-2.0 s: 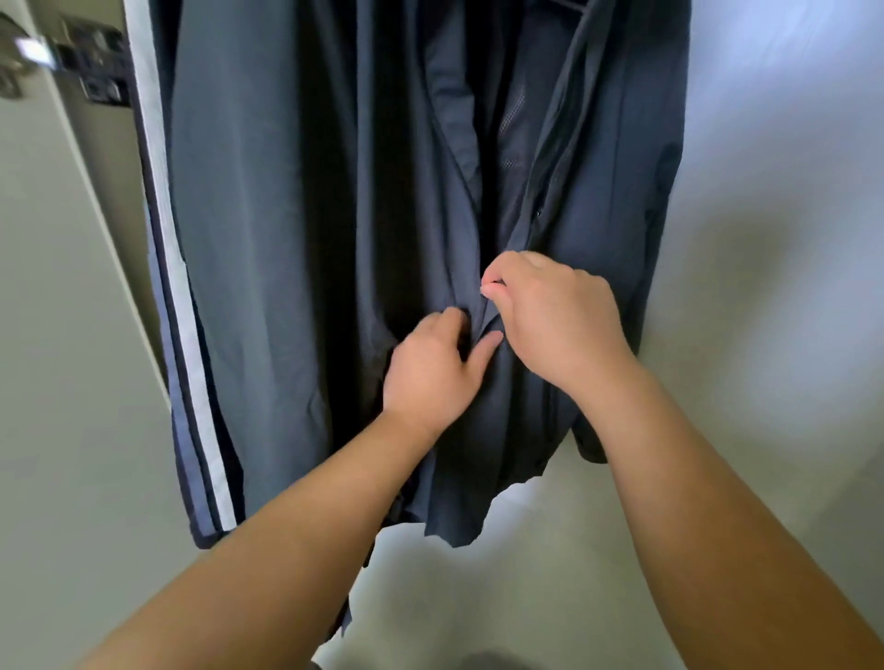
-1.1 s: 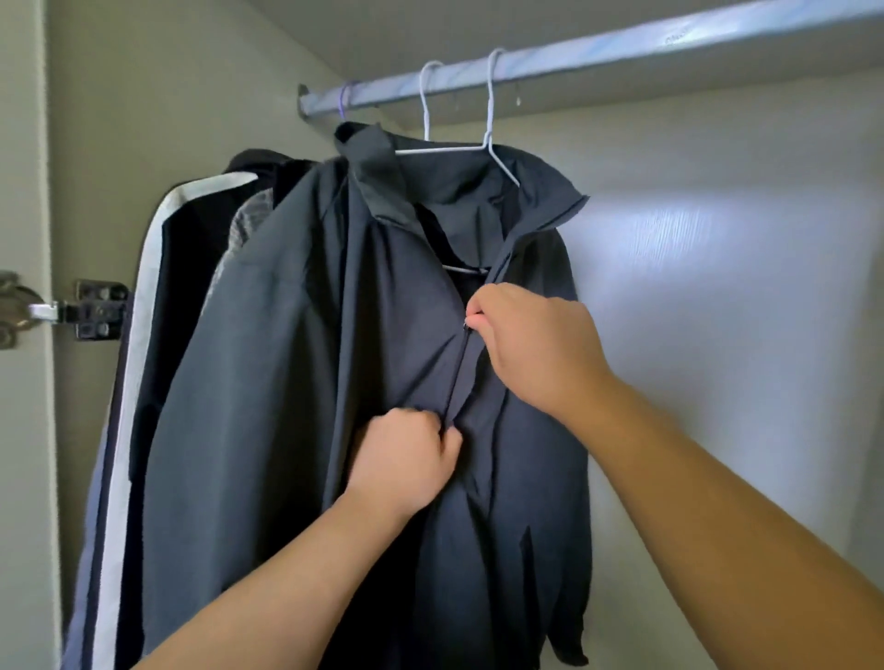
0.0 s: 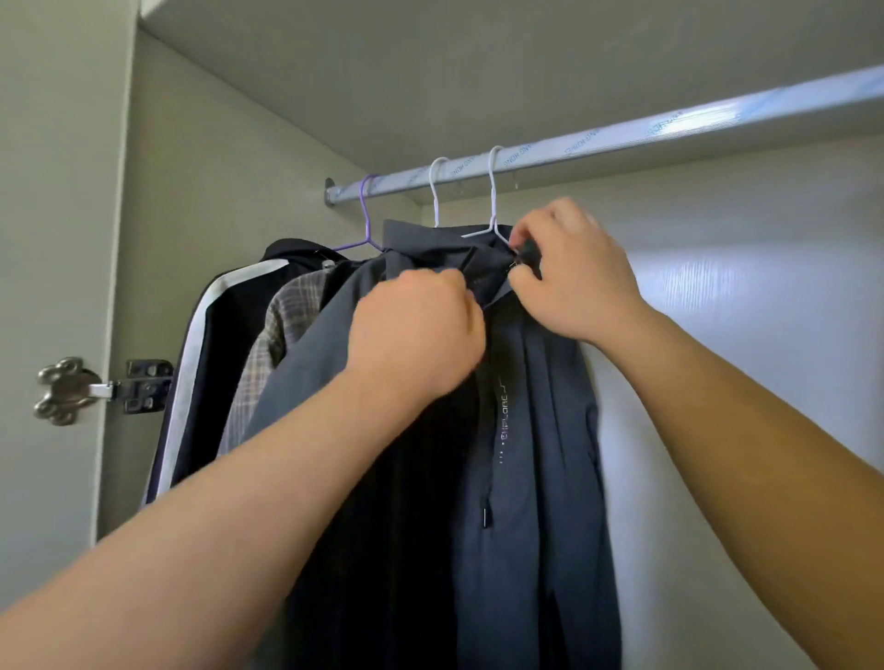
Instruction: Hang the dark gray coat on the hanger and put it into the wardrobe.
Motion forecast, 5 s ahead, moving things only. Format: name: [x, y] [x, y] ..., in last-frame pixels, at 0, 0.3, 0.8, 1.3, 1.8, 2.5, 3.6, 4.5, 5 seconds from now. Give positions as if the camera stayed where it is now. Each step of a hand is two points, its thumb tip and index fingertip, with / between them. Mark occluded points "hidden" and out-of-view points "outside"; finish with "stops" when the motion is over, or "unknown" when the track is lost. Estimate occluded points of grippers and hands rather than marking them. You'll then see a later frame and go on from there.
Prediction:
dark gray coat: [442, 483] [419, 473] [416, 424] [420, 415] [436, 435] [400, 435] [406, 414] [401, 414] [414, 388]
left hand: [471, 283]/[450, 305] [391, 234]/[398, 206] [423, 190]/[444, 187] [405, 175]/[397, 205] [412, 309]/[371, 331] [327, 309]/[341, 246] [414, 187]/[399, 203] [400, 220]/[373, 230] [384, 225]/[355, 229]
right hand: [522, 264]/[515, 244] [436, 242]/[443, 250] [542, 221]/[553, 234] [517, 206]/[508, 239] [518, 262]/[509, 261] [529, 274]/[522, 277] [537, 286]/[538, 282] [570, 334]/[576, 334] [601, 308]/[586, 313]

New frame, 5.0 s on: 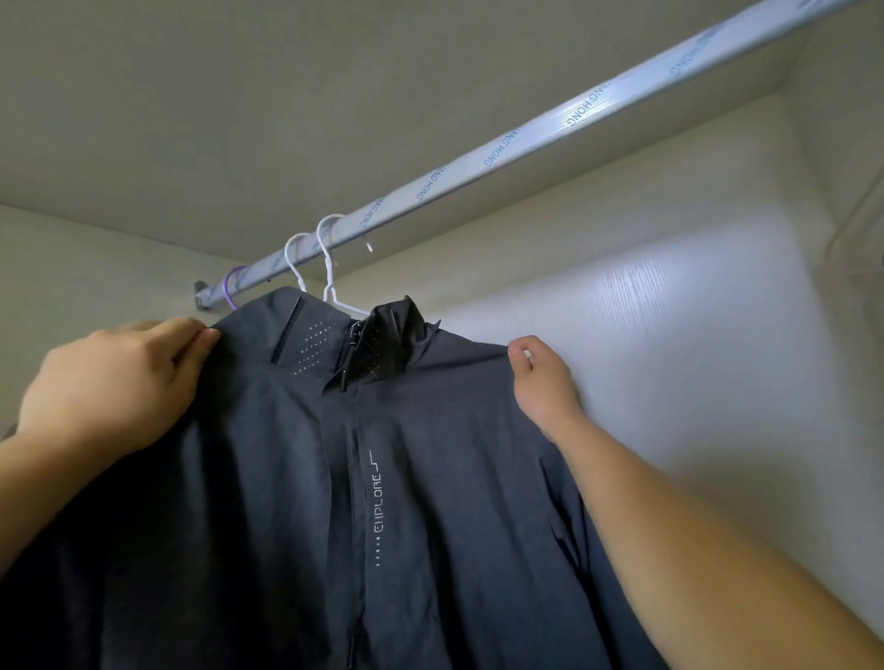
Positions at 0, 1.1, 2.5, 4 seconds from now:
dark gray coat: [311, 511] [336, 495] [301, 542] [317, 554]
left hand: [213, 329]/[192, 339] [225, 341]/[209, 349] [183, 382]/[158, 371] [239, 340]/[227, 361]
right hand: [521, 348]/[508, 357] [537, 337]/[532, 351] [457, 307]/[476, 354] [415, 314]/[413, 342]

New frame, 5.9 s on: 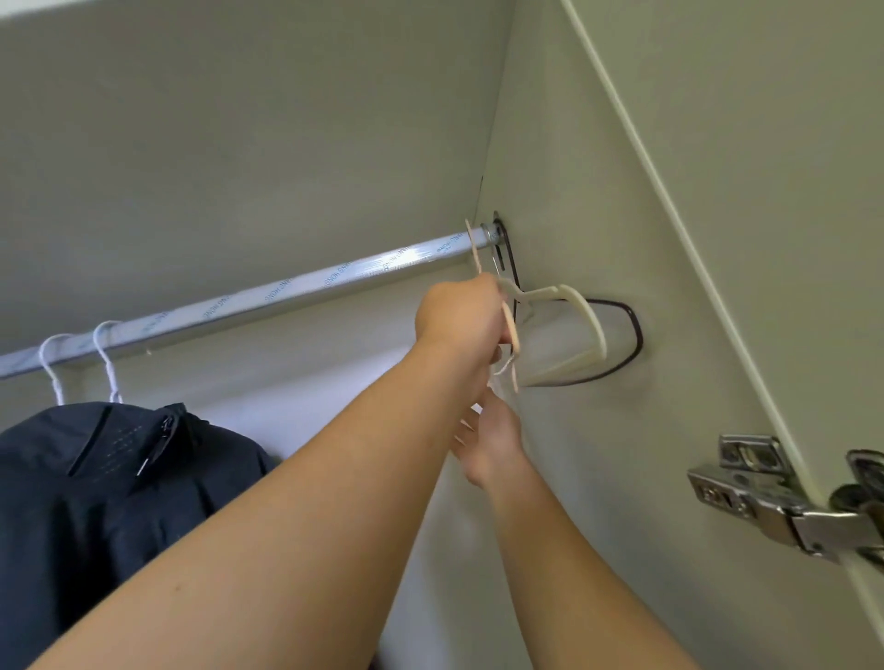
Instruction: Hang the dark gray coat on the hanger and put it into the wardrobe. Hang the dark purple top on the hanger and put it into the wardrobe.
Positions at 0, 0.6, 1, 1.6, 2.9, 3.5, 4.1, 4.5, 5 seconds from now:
peach wire hanger: [508, 321] [341, 386] [235, 419] [192, 495] hidden hidden hidden hidden hidden
left hand: [490, 302]/[507, 308] [334, 348]/[348, 360] [220, 411]/[244, 413] outside/[18, 610] unknown
right hand: [474, 389]/[457, 392] [436, 401]/[410, 417] [341, 405]/[336, 412] [236, 457]/[270, 399] unknown

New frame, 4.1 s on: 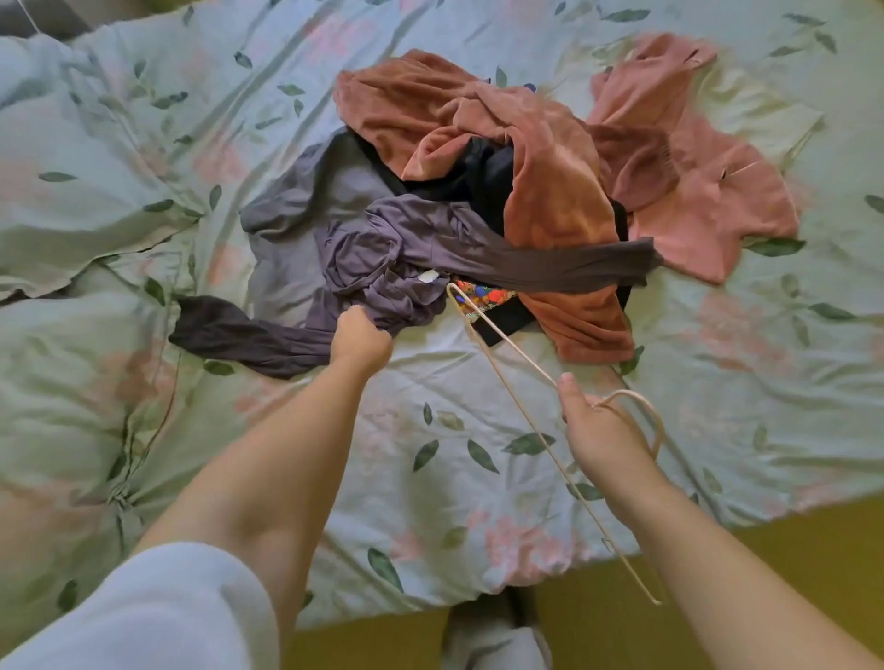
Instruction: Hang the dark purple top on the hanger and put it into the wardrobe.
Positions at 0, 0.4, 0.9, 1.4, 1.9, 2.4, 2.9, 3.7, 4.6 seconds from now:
peach wire hanger: [559, 414] [517, 372] [536, 348] outside hidden hidden hidden hidden outside
dark purple top: [387, 263] [390, 267] [378, 256] [700, 237] outside outside [882, 574] [856, 548] [718, 494]
left hand: [379, 333]/[373, 329] [377, 300]/[366, 294] [403, 300]/[385, 313] outside unknown
right hand: [567, 370]/[558, 417] [537, 352]/[535, 392] [543, 308]/[551, 371] outside unknown

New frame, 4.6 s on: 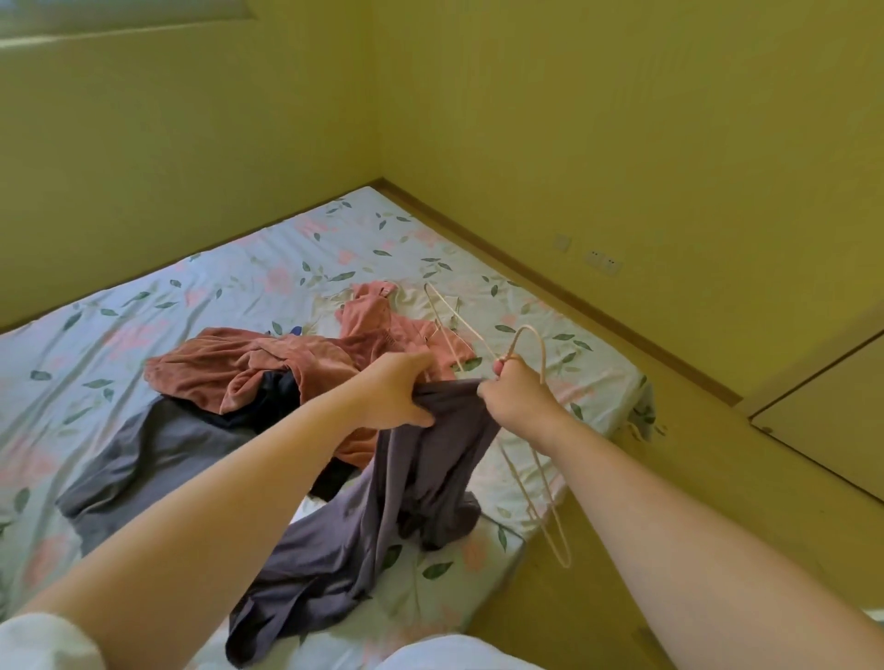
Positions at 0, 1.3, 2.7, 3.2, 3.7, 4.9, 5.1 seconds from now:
peach wire hanger: [500, 401] [635, 323] [555, 390] [488, 390] [499, 391] [518, 349] [545, 375]
dark purple top: [401, 483] [431, 386] [403, 440] [441, 428] [467, 431] [525, 374] [553, 408]
left hand: [430, 418]/[428, 393] [270, 303]/[279, 289] [374, 308]/[365, 326] [470, 325]/[468, 343] [537, 330]/[505, 352] [524, 264]/[544, 257] [581, 304]/[605, 269]
right hand: [482, 385]/[491, 370] [639, 289]/[641, 280] [560, 341]/[581, 375] [504, 332]/[505, 338] [524, 360]/[498, 354] [658, 312]/[665, 317] [606, 281]/[601, 291]

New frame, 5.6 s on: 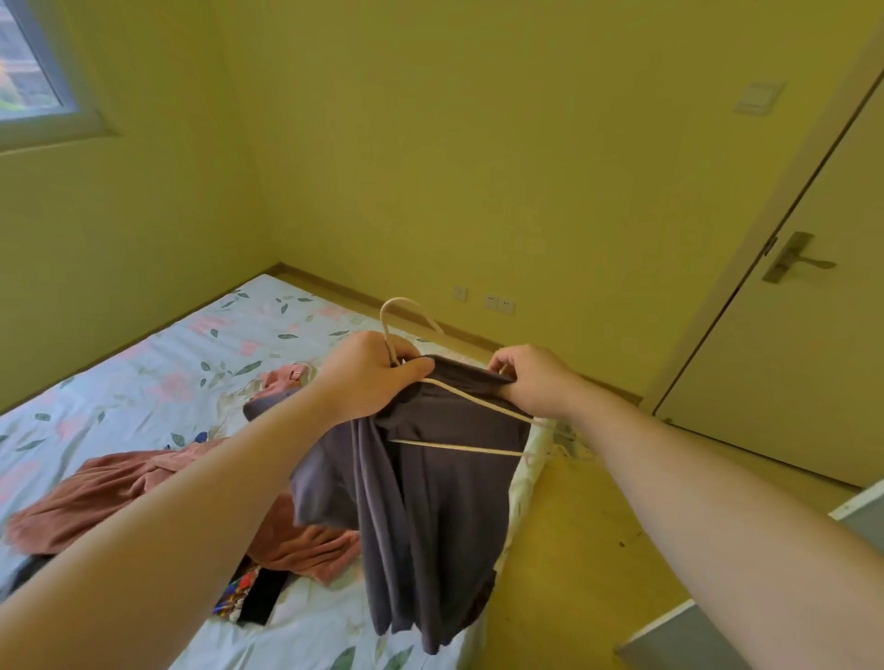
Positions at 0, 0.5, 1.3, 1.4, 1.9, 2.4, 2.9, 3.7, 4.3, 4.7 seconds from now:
peach wire hanger: [412, 407] [363, 403] [372, 406] [385, 401] [521, 382] [796, 480] outside hidden hidden hidden
dark purple top: [421, 477] [406, 444] [400, 470] [405, 462] [520, 452] [768, 520] outside hidden hidden hidden
left hand: [427, 359]/[419, 374] [353, 349]/[337, 362] [369, 348]/[350, 363] [381, 344]/[363, 361] [534, 326]/[510, 350] [869, 425]/[807, 441] outside unknown
right hand: [489, 386]/[489, 385] [533, 383]/[537, 382] [484, 327]/[482, 347] [471, 336]/[462, 354] [595, 407]/[605, 413] outside outside unknown

